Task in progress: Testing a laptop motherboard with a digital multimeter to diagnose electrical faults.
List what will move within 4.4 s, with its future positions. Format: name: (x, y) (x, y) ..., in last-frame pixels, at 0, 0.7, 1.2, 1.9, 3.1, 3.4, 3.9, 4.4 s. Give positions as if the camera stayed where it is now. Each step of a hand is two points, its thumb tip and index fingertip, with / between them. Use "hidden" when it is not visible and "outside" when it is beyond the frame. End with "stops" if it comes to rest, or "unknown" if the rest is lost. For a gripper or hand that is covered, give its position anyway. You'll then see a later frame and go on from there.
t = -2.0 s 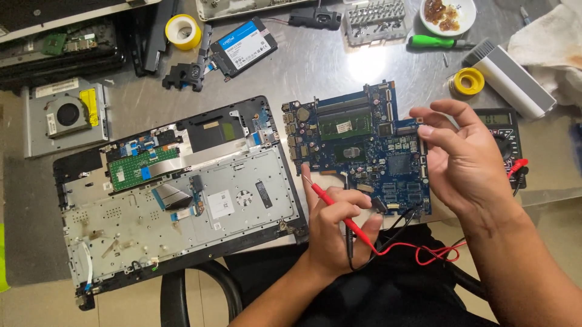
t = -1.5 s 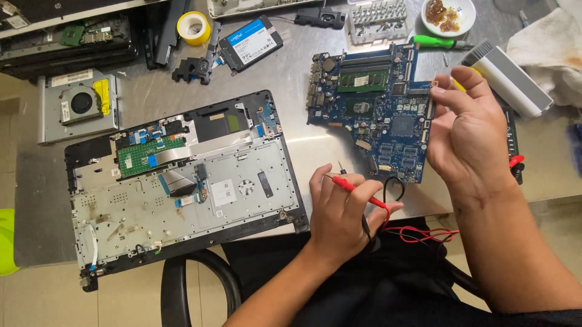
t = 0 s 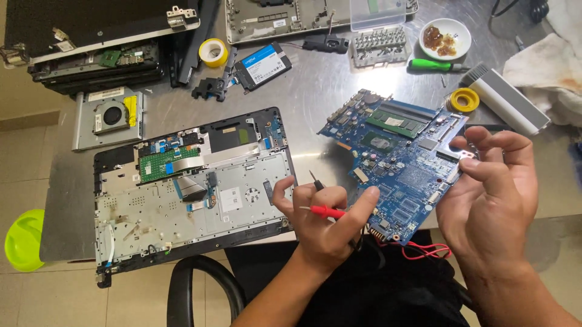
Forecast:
blue laptop motherboard: (393, 159) (332, 121) (369, 122) (373, 126) (365, 133) (363, 133) (352, 139) (422, 155)
red multimeter probe: (333, 213) (267, 161) (302, 183) (298, 190) (301, 202) (307, 204) (303, 208) (344, 243)
black multimeter probe: (327, 195) (267, 173) (298, 192) (296, 205) (299, 215) (304, 216) (308, 226) (321, 219)
left hand: (357, 200)/(375, 192) (265, 139)/(274, 154) (308, 164)/(306, 181) (307, 174)/(309, 187) (311, 185)/(307, 194) (319, 188)/(315, 186) (326, 194)/(323, 184) (383, 218)/(390, 219)
right hand: (466, 168)/(498, 146) (399, 138)/(401, 124) (438, 108)/(441, 86) (465, 96)/(449, 86) (477, 183)/(455, 199) (440, 147)/(433, 181) (392, 158)/(392, 147) (386, 196)/(414, 156)

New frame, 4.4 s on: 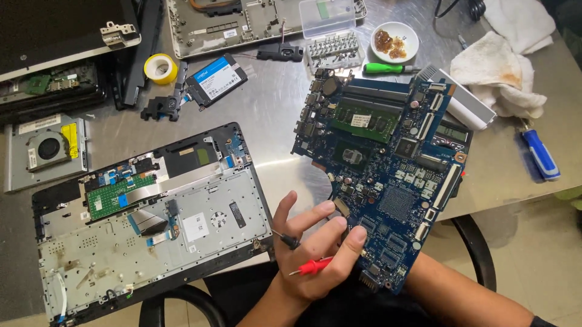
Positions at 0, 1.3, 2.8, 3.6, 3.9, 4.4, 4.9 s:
blue laptop motherboard: (387, 163) (296, 118) (331, 172) (380, 215) (379, 244) (406, 273) (383, 280)
red multimeter probe: (318, 265) (259, 212) (275, 269) (319, 300) (321, 325) outside outside
black multimeter probe: (293, 243) (257, 227) (269, 280) (312, 311) outside outside outside
left hand: (355, 234)/(362, 234) (267, 191)/(260, 177) (291, 253)/(288, 231) (334, 283)/(330, 271) (338, 308)/(334, 292) outside/(346, 323) outside
right hand: (357, 206)/(379, 163) (325, 204)/(315, 196) (395, 199)/(412, 170) (447, 266)/(467, 208) (450, 289)/(474, 227) (470, 314)/(499, 275) (456, 299)/(479, 251)

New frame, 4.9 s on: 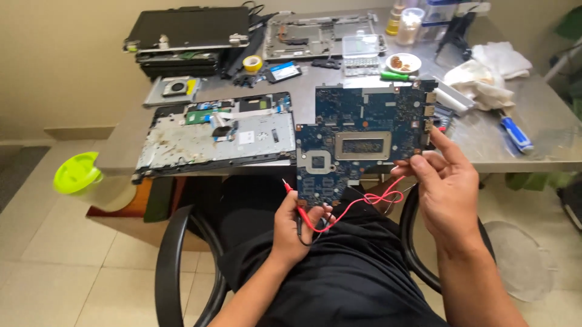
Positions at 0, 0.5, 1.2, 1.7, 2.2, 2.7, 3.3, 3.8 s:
blue laptop motherboard: (362, 134) (346, 134) (333, 138) (332, 140) (333, 140) (335, 143) (328, 137) (340, 124)
red multimeter probe: (299, 207) (290, 215) (291, 220) (291, 221) (292, 222) (292, 222) (292, 222) (309, 203)
black multimeter probe: (299, 225) (292, 233) (289, 237) (289, 238) (291, 240) (291, 241) (291, 241) (313, 221)
left hand: (321, 206)/(318, 205) (314, 212)/(306, 213) (310, 213)/(299, 217) (309, 215)/(298, 220) (311, 215)/(307, 213) (313, 217)/(310, 210) (310, 215)/(298, 218) (334, 203)/(325, 192)
right hand: (414, 157)/(431, 126) (396, 148)/(408, 116) (403, 162)/(448, 115) (371, 160)/(381, 124) (369, 168)/(384, 129) (366, 181)/(390, 209) (414, 174)/(446, 155) (357, 151)/(360, 144)

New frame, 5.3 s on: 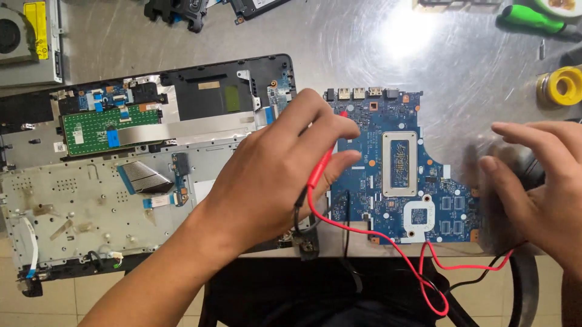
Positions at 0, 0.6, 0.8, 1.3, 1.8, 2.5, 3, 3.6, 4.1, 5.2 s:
red multimeter probe: (324, 162) (373, 132) (382, 125) (426, 99) (409, 108) (400, 128) (407, 151) outside (580, 118) (393, 154)
black multimeter probe: (303, 195) (345, 122) (360, 107) (325, 91) (321, 81) (326, 85) (317, 96) (317, 103) (334, 92) (332, 94)
black digital multimeter: (514, 173) (552, 173) (566, 172) (566, 172) (566, 172) (566, 172) (566, 172) (566, 172) (533, 139) (492, 89)
left hand: (354, 153)/(348, 133) (403, 138)/(403, 117) (399, 133)/(385, 108) (350, 108)/(343, 82) (344, 93)/(338, 76) (344, 95)/(342, 76) (330, 103)/(327, 85) (330, 111)/(328, 91) (351, 106)/(348, 81) (349, 104)/(345, 80)
right hand: (493, 158)/(500, 127) (436, 146)/(449, 100) (381, 131)/(400, 103) (390, 107)/(401, 96) (380, 114)/(387, 101) (372, 126)/(386, 119) (391, 122)/(400, 128) outside (514, 153)/(541, 116) (381, 164)/(377, 150)

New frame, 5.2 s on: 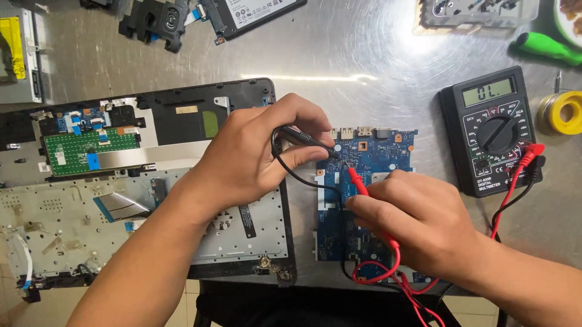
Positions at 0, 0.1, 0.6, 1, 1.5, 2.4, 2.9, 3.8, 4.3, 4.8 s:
left hand: (326, 153)/(322, 129) (325, 152)/(322, 129) (324, 155)/(323, 131) (324, 155)/(325, 130) (321, 160)/(321, 132) (324, 160)/(324, 138) (322, 158)/(322, 136) (320, 163)/(320, 140) stops
right hand: (358, 213)/(356, 197) (358, 213)/(356, 197) (359, 215)/(355, 198) (365, 217)/(357, 200) (363, 216)/(362, 201) (371, 218)/(361, 203) stops

